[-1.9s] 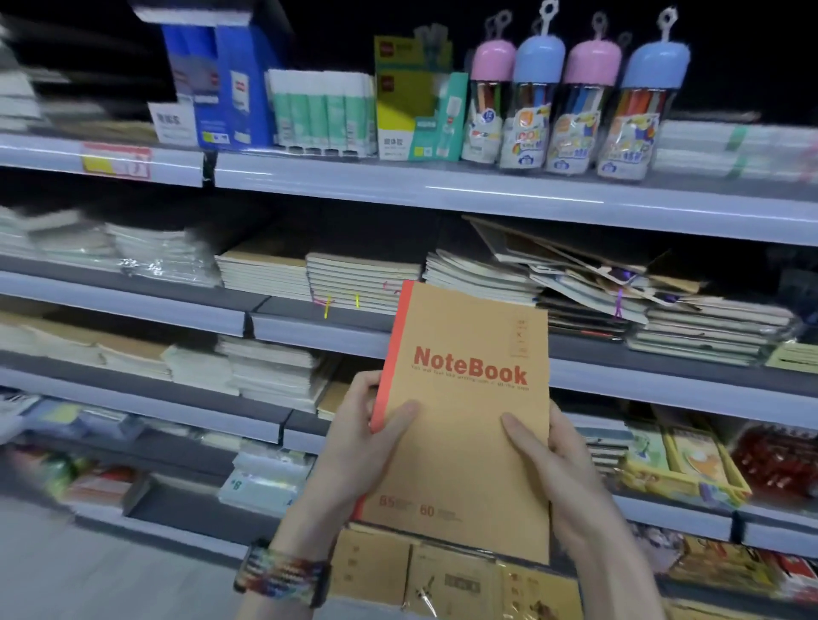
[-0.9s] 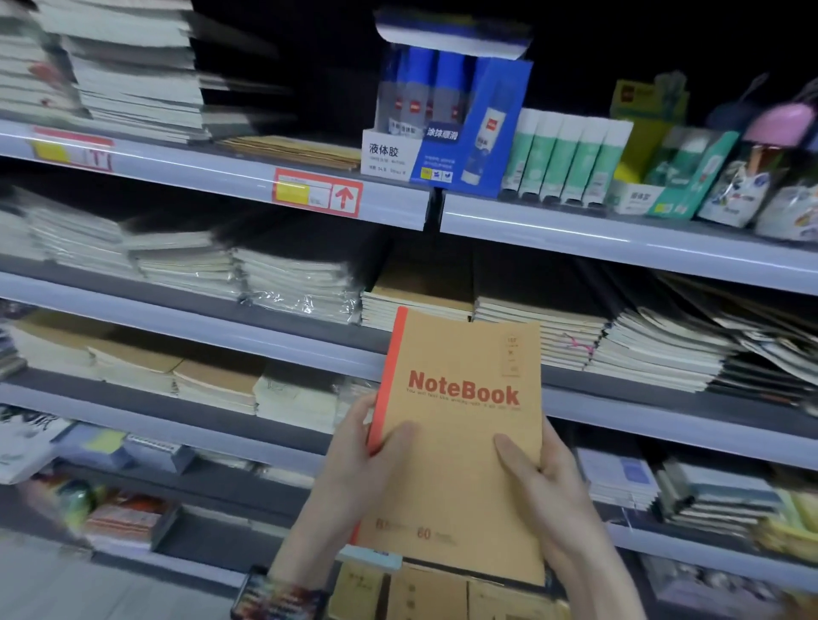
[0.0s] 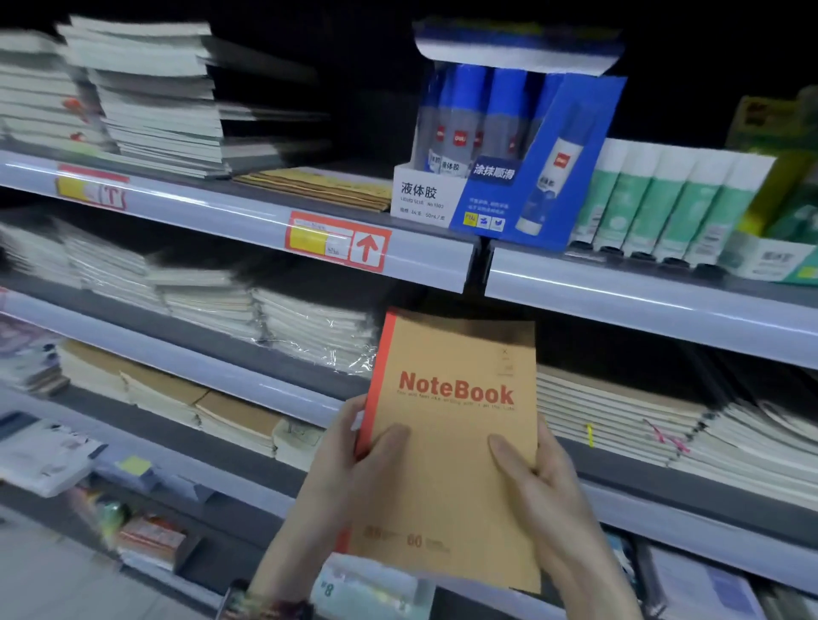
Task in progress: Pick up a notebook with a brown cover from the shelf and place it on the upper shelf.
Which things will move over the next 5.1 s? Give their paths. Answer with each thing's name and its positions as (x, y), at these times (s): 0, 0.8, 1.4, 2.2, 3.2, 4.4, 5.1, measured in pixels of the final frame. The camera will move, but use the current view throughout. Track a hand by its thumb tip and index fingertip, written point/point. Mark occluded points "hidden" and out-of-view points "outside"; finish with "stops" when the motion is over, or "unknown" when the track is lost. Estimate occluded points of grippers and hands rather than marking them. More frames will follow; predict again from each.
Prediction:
brown NoteBook with red spine: (450, 445) (438, 379) (452, 353) (450, 352) (450, 342) stops
left hand: (400, 427)/(394, 406) (387, 359)/(378, 334) (406, 327)/(406, 328) (426, 332)/(405, 349) (444, 368)/(417, 321) (436, 368)/(403, 332) (434, 368)/(403, 336)
right hand: (492, 437)/(490, 409) (473, 357)/(487, 347) (473, 355)/(500, 325) (441, 394)/(482, 332) (456, 377)/(486, 337) (477, 379)/(496, 338) (476, 374)/(496, 335)

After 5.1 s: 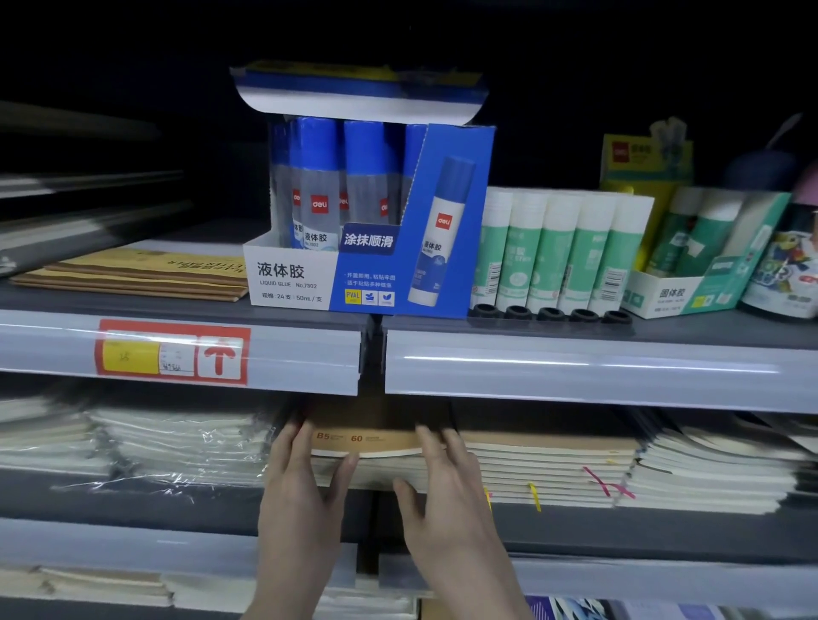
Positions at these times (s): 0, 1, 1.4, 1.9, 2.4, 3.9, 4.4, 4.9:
left hand: (352, 460)/(309, 426) (342, 458)/(310, 422) (343, 454)/(314, 422) (357, 474)/(324, 425) (360, 489)/(320, 431) (356, 488)/(331, 445) (352, 487)/(330, 443) (344, 486)/(319, 434)
right hand: (400, 465)/(416, 407) (414, 461)/(418, 414) (409, 474)/(416, 425) (399, 494)/(422, 431) (397, 497)/(423, 435) (398, 496)/(435, 441) (402, 504)/(439, 447) (411, 510)/(439, 448)

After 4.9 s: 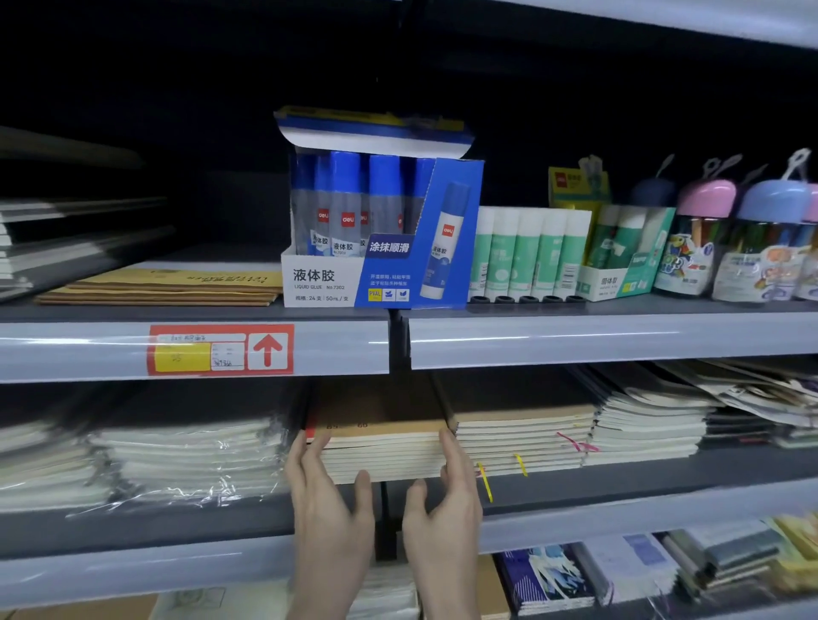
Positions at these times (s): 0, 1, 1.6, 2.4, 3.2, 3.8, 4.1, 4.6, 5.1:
left hand: (360, 473)/(331, 430) (342, 478)/(305, 431) (346, 490)/(303, 446) (349, 489)/(303, 452) (341, 485)/(307, 448) (343, 486)/(307, 448) (341, 488)/(306, 448) (350, 486)/(316, 453) (363, 475)/(355, 446)
right hand: (421, 487)/(441, 429) (429, 480)/(444, 432) (339, 437)/(325, 412) (306, 451)/(302, 442) (305, 448)/(297, 428) (316, 444)/(302, 425) (307, 438)/(303, 433) (343, 438)/(333, 412) (379, 438)/(373, 408)

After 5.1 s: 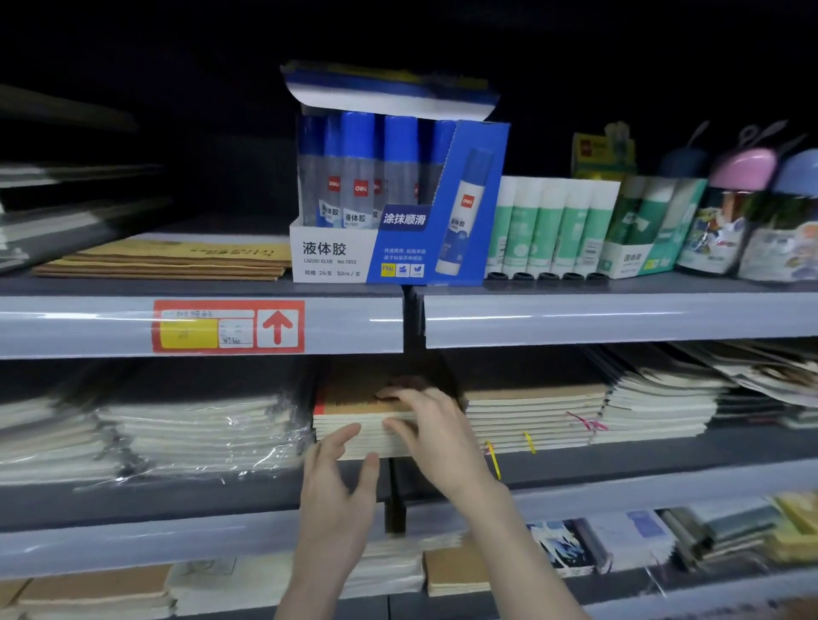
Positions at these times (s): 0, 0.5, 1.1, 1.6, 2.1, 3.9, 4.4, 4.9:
plain brown notebook: (760, 352) (760, 352) (760, 352) (760, 352) (760, 352) hidden (768, 352) (779, 355)
left hand: (372, 453)/(364, 424) (394, 447)/(388, 414) (493, 464)/(478, 428) (726, 528)/(699, 478) outside unknown
right hand: (387, 416)/(381, 386) (419, 403)/(410, 380) (525, 445)/(512, 414) (775, 529)/(764, 478) outside unknown

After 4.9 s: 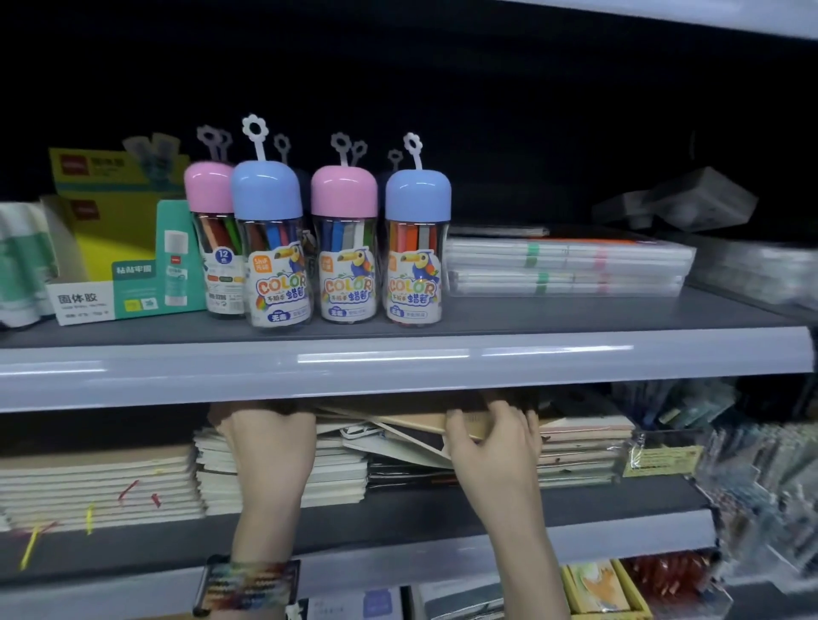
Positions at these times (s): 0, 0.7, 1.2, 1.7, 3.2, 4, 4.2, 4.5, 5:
plain brown notebook: (383, 409) (385, 423) (377, 435) (377, 450) (280, 525) (255, 555) (219, 603) outside outside
left hand: (293, 410)/(296, 401) (300, 414)/(274, 418) (294, 432)/(195, 401) (327, 448)/(246, 421) (170, 522)/(158, 493) (126, 539)/(128, 501) (95, 571)/(95, 526) outside/(10, 579) outside
right hand: (462, 404)/(475, 413) (467, 429)/(488, 394) (466, 447)/(491, 397) (475, 468)/(500, 411) (447, 476)/(487, 430) (434, 456)/(380, 471) (375, 521)/(328, 564) outside/(244, 607) outside

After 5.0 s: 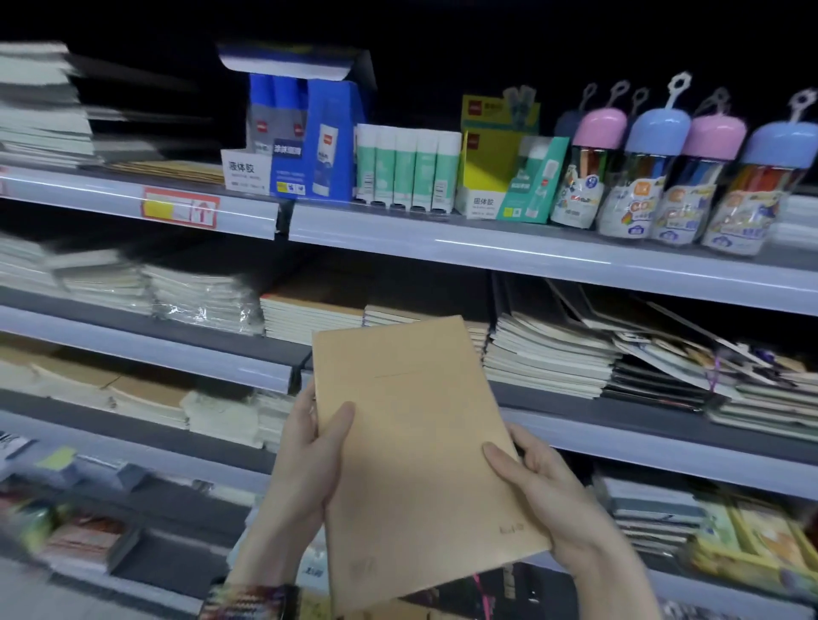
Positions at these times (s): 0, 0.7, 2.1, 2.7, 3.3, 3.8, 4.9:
plain brown notebook: (419, 458) (360, 409) (421, 308) (427, 301) stops
left hand: (350, 405)/(350, 374) (301, 404)/(303, 372) (377, 290)/(370, 280) (386, 272)/(373, 261) (378, 284)/(373, 299) (378, 310)/(364, 320) (373, 307)/(363, 303)
right hand: (484, 447)/(471, 425) (424, 417)/(422, 393) (466, 299)/(471, 304) (421, 320)/(444, 306) (427, 311)/(449, 294) (464, 337)/(473, 316) (469, 318)/(488, 319)

